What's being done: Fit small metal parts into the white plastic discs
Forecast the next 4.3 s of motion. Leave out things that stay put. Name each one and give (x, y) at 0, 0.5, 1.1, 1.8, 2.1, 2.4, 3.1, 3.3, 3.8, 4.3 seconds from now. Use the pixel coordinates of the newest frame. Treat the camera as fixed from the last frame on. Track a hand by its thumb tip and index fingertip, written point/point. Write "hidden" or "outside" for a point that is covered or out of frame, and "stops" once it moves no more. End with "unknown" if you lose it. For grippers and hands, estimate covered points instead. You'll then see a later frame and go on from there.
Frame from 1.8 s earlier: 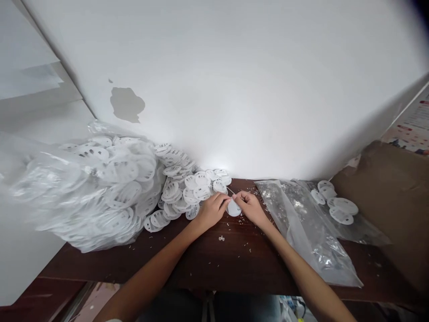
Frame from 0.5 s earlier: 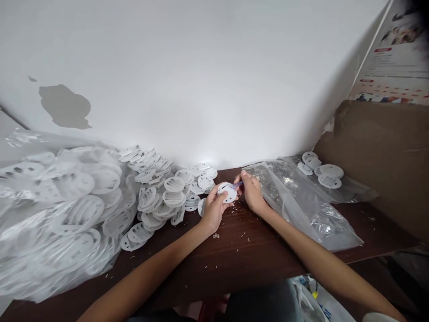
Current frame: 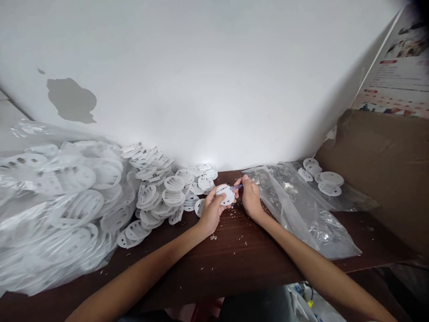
white plastic disc: (225, 195) (226, 195) (196, 188) hidden hidden hidden hidden hidden hidden hidden
white plastic disc: hidden hidden hidden hidden hidden hidden (222, 193) (213, 191) (214, 194) (212, 196)
thin metal tool with purple handle: (238, 187) (240, 188) (224, 187) (187, 160) (226, 161) (236, 173) (230, 181) (225, 184) (226, 192) (225, 194)
white plastic disc: hidden hidden (219, 196) (183, 175) hidden hidden hidden hidden hidden hidden
left hand: (227, 194)/(226, 186) (228, 195)/(228, 187) (200, 187)/(200, 183) (203, 214)/(202, 215) (173, 179)/(170, 178) (193, 172)/(195, 186) (226, 197)/(225, 182) (207, 183)/(216, 181) (208, 182)/(218, 183) (206, 182)/(220, 188)
right hand: (246, 175)/(235, 186) (248, 176)/(237, 187) (218, 205)/(226, 195) (177, 172)/(193, 172) (220, 166)/(225, 163) (224, 177)/(232, 184) (225, 186)/(229, 195) (227, 186)/(225, 194) (226, 193)/(225, 198) (225, 196)/(228, 204)

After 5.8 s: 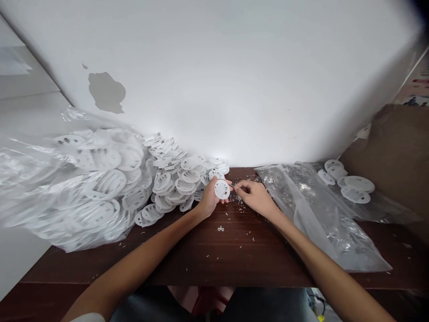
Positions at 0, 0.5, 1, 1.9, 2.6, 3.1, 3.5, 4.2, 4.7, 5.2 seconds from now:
thin metal tool with purple handle: (234, 187) (234, 188) (234, 188) (233, 188) (232, 187) (233, 187) (235, 188) (245, 179) (256, 178) (242, 182)
left hand: (218, 175)/(233, 183) (217, 175)/(232, 183) (216, 176)/(231, 182) (216, 175)/(231, 181) (214, 175)/(231, 182) (217, 176)/(231, 184) (220, 178)/(232, 187) (238, 198)/(227, 170) (229, 185)/(229, 179) (227, 184)/(226, 178)
right hand: (238, 188)/(235, 193) (235, 190)/(237, 194) (235, 191)/(236, 194) (234, 191)/(236, 195) (232, 190)/(234, 194) (233, 190)/(235, 195) (234, 192)/(237, 196) (236, 183)/(240, 190) (248, 175)/(254, 186) (250, 173)/(244, 180)

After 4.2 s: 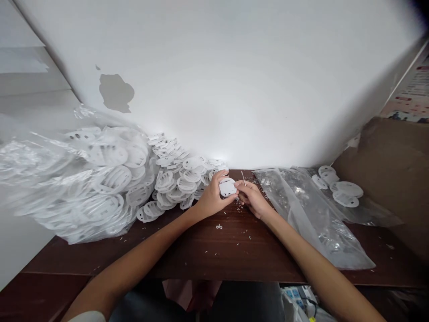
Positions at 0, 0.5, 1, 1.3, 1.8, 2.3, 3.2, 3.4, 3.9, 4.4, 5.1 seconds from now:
white plastic disc: (227, 187) (226, 187) (225, 187) (225, 188) (225, 187) (223, 188) (227, 187) (233, 198) (233, 201) (229, 194) (226, 189)
thin metal tool with purple handle: (244, 180) (254, 179) (241, 182) (237, 184) (236, 184) (232, 190) (255, 175) (258, 180) (264, 183) (259, 181) (257, 177)
left hand: (237, 198)/(227, 171) (229, 185)/(229, 180) (227, 184)/(226, 179) (228, 184)/(226, 179) (227, 184)/(226, 179) (229, 187)/(224, 184) (230, 183)/(227, 179) (236, 195)/(231, 184) (239, 209)/(241, 197) (232, 186)/(230, 186) (229, 186)/(228, 183)
right hand: (236, 183)/(238, 191) (246, 176)/(252, 187) (249, 174)/(242, 181) (239, 180)/(239, 182) (238, 181)/(237, 183) (231, 189)/(228, 189) (256, 183)/(250, 182) (257, 190)/(257, 189) (263, 199)/(264, 194) (257, 193)/(256, 194) (257, 187)/(255, 189)

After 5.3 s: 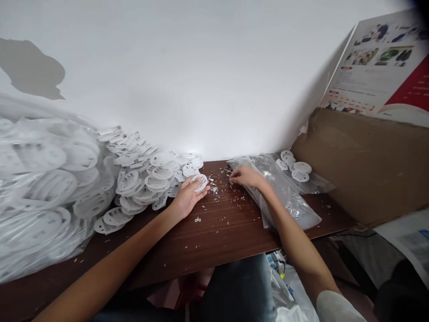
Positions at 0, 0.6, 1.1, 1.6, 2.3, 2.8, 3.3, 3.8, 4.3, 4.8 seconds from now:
white plastic disc: (199, 183) (199, 183) (204, 184) (205, 183) (209, 184) (206, 184) (205, 183) (202, 186) (196, 184) (195, 185)
thin metal tool with purple handle: (231, 172) (235, 168) (221, 168) (220, 167) (219, 171) (218, 172) (216, 172) (214, 174) (211, 174) (208, 180)
left hand: (203, 179)/(201, 178) (200, 179)/(199, 175) (197, 180)/(203, 176) (202, 181)/(204, 176) (205, 182)/(206, 177) (202, 180)/(206, 178) (200, 178)/(204, 178) (203, 182)/(203, 184) (190, 175)/(202, 179) (191, 175)/(201, 176)
right hand: (231, 179)/(230, 181) (237, 171)/(233, 171) (222, 172)/(222, 174) (211, 175)/(213, 175) (211, 179)/(211, 178) (211, 178)/(211, 179) (209, 181)/(211, 179) (206, 184)/(208, 181) (207, 180)/(209, 175) (212, 184)/(207, 182)

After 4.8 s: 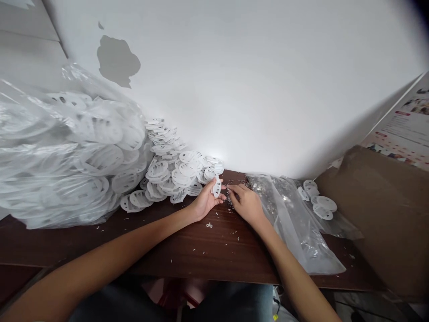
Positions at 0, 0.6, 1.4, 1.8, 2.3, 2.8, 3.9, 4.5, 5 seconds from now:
white plastic disc: (217, 188) (217, 188) (217, 188) (219, 191) (224, 184) (224, 184) (224, 190) stops
thin metal tool with purple handle: (229, 187) (228, 188) (228, 189) (227, 188) (252, 180) (249, 182) (240, 189) (239, 191) hidden
left hand: (216, 178)/(223, 181) (218, 179)/(223, 182) (218, 179)/(223, 182) (220, 181)/(225, 184) (229, 192)/(224, 167) (227, 186)/(227, 179) (229, 191)/(229, 184) stops
right hand: (231, 191)/(226, 189) (231, 191)/(228, 192) (231, 191)/(228, 192) (230, 191)/(229, 195) (240, 179)/(236, 186) (236, 182)/(233, 186) (249, 177)/(235, 188) (247, 179)/(235, 190) unknown

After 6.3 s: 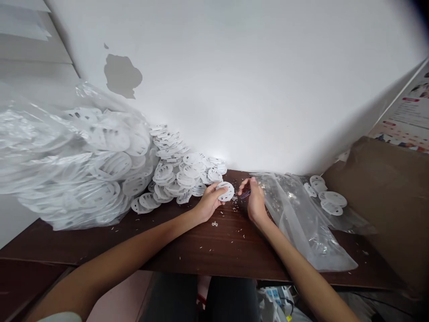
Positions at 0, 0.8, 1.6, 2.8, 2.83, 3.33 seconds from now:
thin metal tool with purple handle: (245, 194) (238, 185) (239, 183) (242, 181) stops
left hand: (229, 188)/(228, 186) (229, 187)/(228, 185) (229, 186)/(230, 185) (236, 197)/(233, 182) (236, 196)/(234, 183) (224, 179)/(229, 183)
right hand: (253, 177)/(243, 185) (232, 186)/(235, 196) (234, 186)/(236, 196) (239, 182)/(240, 194) (240, 182)/(239, 193) (241, 183)/(237, 191)

